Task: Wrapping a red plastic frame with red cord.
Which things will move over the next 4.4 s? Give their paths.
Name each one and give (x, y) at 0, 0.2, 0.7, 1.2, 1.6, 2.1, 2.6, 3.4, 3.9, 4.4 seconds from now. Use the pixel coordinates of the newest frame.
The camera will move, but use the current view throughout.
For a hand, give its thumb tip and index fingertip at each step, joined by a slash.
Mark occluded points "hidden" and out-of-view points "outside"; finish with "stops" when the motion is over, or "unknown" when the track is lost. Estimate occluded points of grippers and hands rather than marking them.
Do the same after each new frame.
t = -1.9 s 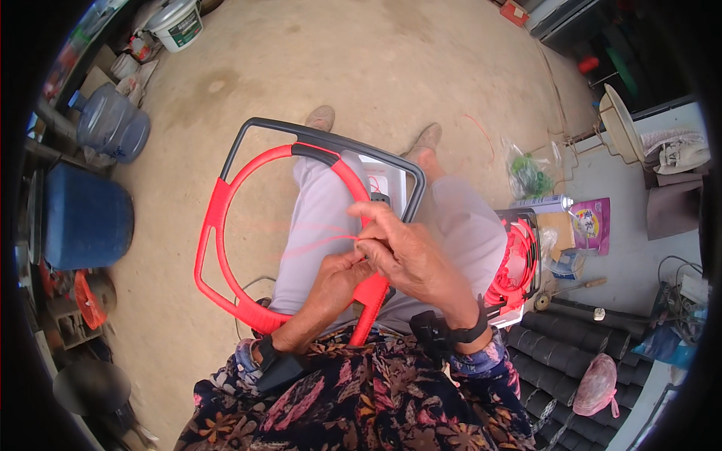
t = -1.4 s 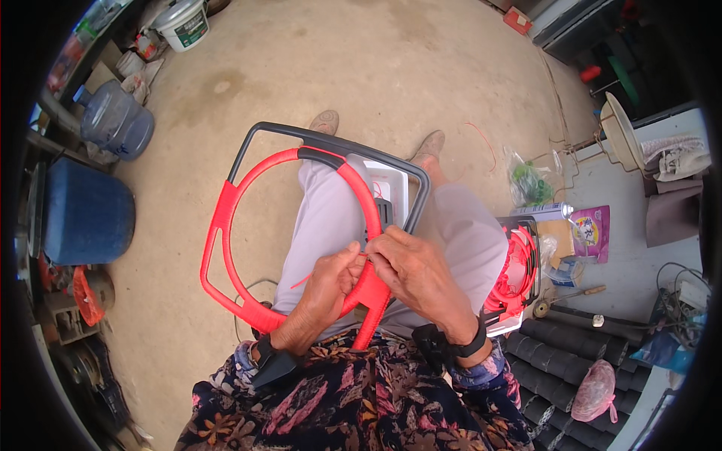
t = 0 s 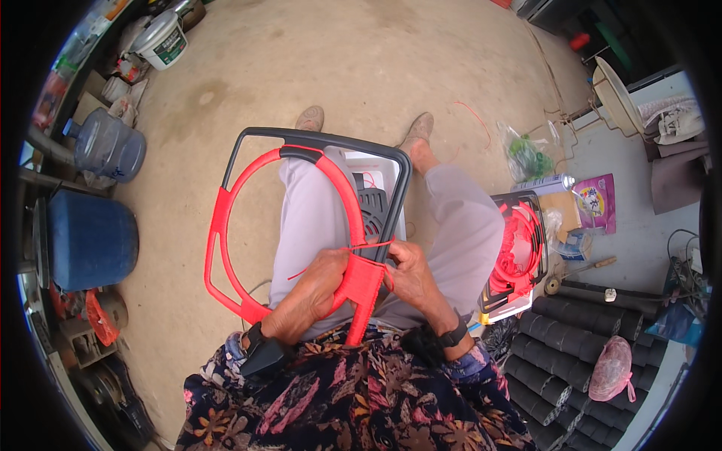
red cord: (367, 247) (360, 248) (368, 241) (442, 265) (439, 272) (387, 291) (396, 290) (361, 242) (384, 252) (429, 280)
left hand: (360, 256)/(371, 259) (352, 256)/(363, 258) (332, 235)/(357, 247) (359, 254)/(370, 257) (355, 256)/(364, 260) (349, 246)/(371, 251) (353, 243)/(370, 240) (362, 272)/(375, 239) (370, 270)/(380, 241) (360, 269)/(373, 243)
right hand: (367, 260)/(363, 247) (362, 260)/(357, 248) (380, 255)/(380, 254) (536, 231)/(527, 204) (538, 237)/(531, 221) (376, 249)/(363, 221) (393, 254)/(385, 241) (363, 250)/(366, 243) (390, 256)/(390, 245) (523, 295)/(516, 298)

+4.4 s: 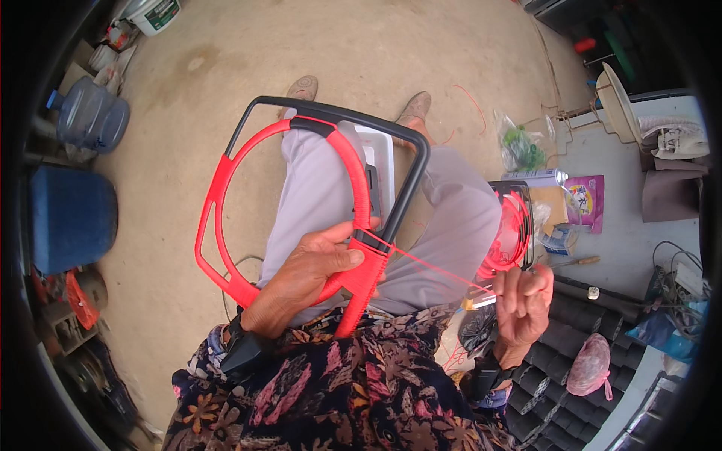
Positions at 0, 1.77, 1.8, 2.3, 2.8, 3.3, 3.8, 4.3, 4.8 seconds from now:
red and black plastic frame: (305, 207) (292, 217) stops
red cord: (434, 268) (404, 284) (398, 285) (355, 243) (360, 256) (360, 257) (384, 266) (413, 283) (409, 269)
left hand: (365, 251)/(376, 223) (357, 251)/(367, 253) (356, 251)/(365, 252) (335, 231)/(345, 233) (338, 243)/(341, 250) (338, 246)/(336, 251) (359, 255)/(367, 234) (355, 255)/(363, 237) (348, 247)/(355, 248)
right hand: (528, 293)/(520, 294) (450, 264)/(443, 261) (436, 261)/(428, 256) (377, 243)/(377, 251) (379, 257)/(382, 265) (377, 260)/(380, 269) (399, 266)/(393, 271) (481, 272)/(474, 274) (471, 248)/(466, 252)

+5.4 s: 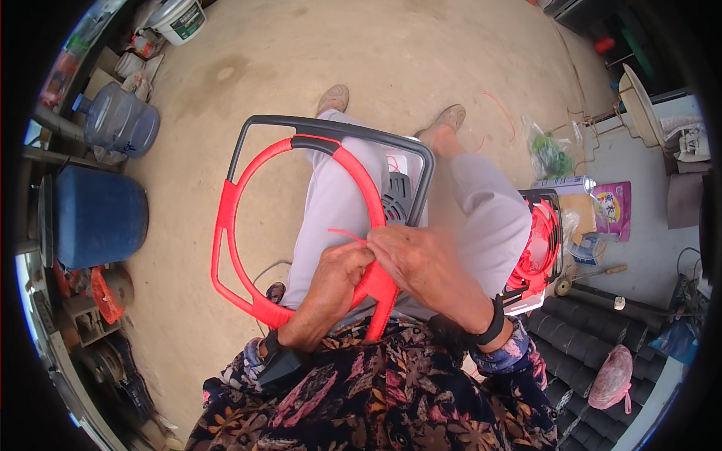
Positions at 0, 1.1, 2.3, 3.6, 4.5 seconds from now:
red and black plastic frame: (316, 221) (324, 220) (335, 215) (329, 219) (324, 220)
red cord: (354, 237) (391, 246) (426, 259) (448, 270) (427, 239)
left hand: (366, 247)/(380, 247) (379, 245)/(392, 244) (396, 258)/(405, 249) (402, 258)/(407, 261) (378, 245)/(388, 249)
right hand: (384, 251)/(393, 251) (390, 258)/(382, 239) (477, 293)/(471, 284) (534, 287)/(520, 282) (474, 218)/(476, 208)

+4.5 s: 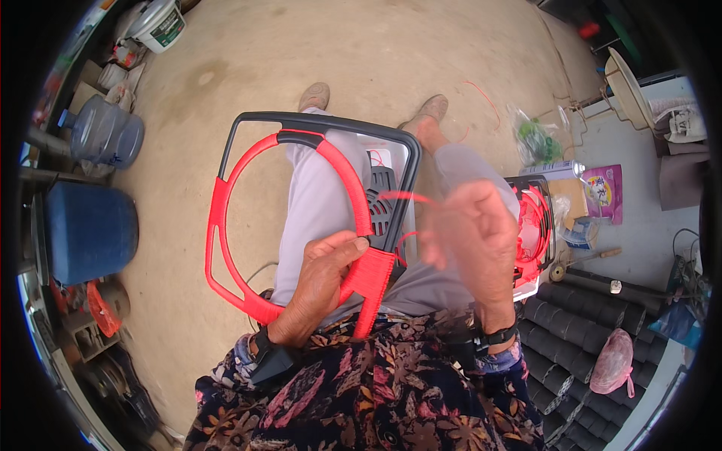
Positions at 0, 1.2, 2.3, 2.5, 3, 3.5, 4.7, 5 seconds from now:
red and black plastic frame: (307, 219) (321, 211) (322, 213) (323, 212) (323, 211) (324, 211) (321, 209) (328, 208)
red cord: (408, 233) (405, 239) (387, 242) (386, 244) (385, 247) (389, 247) (401, 261) (406, 263)
left hand: (363, 241)/(373, 244) (361, 229)/(372, 229) (363, 236)/(377, 232) (371, 240)/(385, 232) (378, 245)/(390, 240) (362, 245)/(379, 238) (366, 232)/(381, 222) (362, 236)/(372, 227)
right hand: (456, 209)/(458, 198) (436, 252)/(428, 245) (403, 247)/(402, 238) (399, 250)/(390, 238) (392, 251)/(386, 242) (400, 254)/(407, 255) (389, 234)/(381, 236) (391, 238)/(385, 239)

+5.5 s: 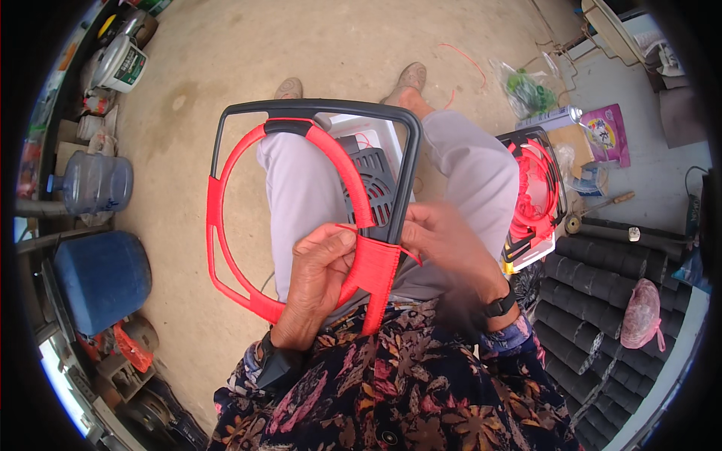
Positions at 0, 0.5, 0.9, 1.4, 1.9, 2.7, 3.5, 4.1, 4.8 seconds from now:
red cord: (404, 251) (394, 236) (380, 229) (381, 231) (382, 234) (423, 242) (402, 239) (395, 240) (403, 248)
left hand: (342, 234)/(353, 233) (350, 232)/(355, 229) (360, 233)/(361, 228) (369, 236)/(370, 226) unknown
right hand: (392, 227)/(396, 243) (423, 235)/(393, 223) (396, 237)/(387, 216) (394, 241)/(386, 219) (394, 247)/(392, 225) (427, 249)/(429, 245) (469, 213)/(452, 219) (455, 202)/(441, 212) (440, 224)/(436, 229)

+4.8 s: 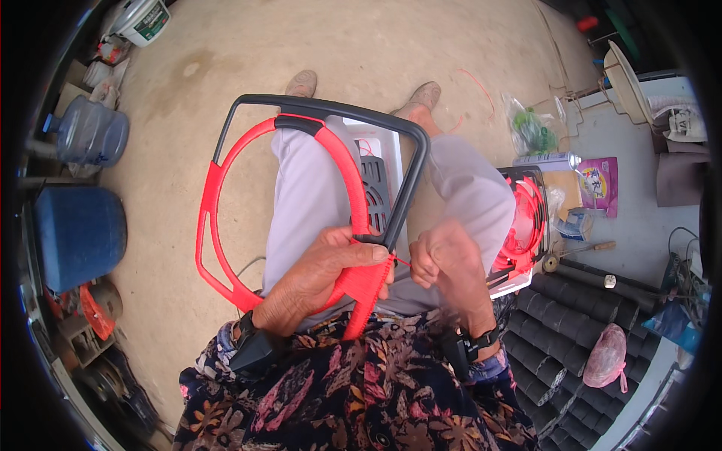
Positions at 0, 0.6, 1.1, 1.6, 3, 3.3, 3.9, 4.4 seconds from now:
red and black plastic frame: (305, 210) (303, 212) (305, 214) (304, 210) (298, 203) (294, 204) (281, 202) (277, 201)
red cord: (402, 262) (405, 265) (403, 266) (405, 235) (352, 232) (342, 229) (329, 224) (324, 226)
left hand: (380, 250)/(385, 236) (371, 250)/(376, 236) (385, 256)/(378, 238) (369, 242)/(370, 233) (318, 224)/(314, 232) (308, 223)/(303, 229) (294, 219)/(292, 223) (291, 218)/(289, 229)
right hand: (442, 245)/(436, 249) (449, 262)/(442, 265) (432, 273)/(428, 273) (453, 206)/(444, 210) (480, 268)/(474, 266) (478, 266)/(473, 266) (491, 250)/(487, 252) (492, 220)/(491, 214)

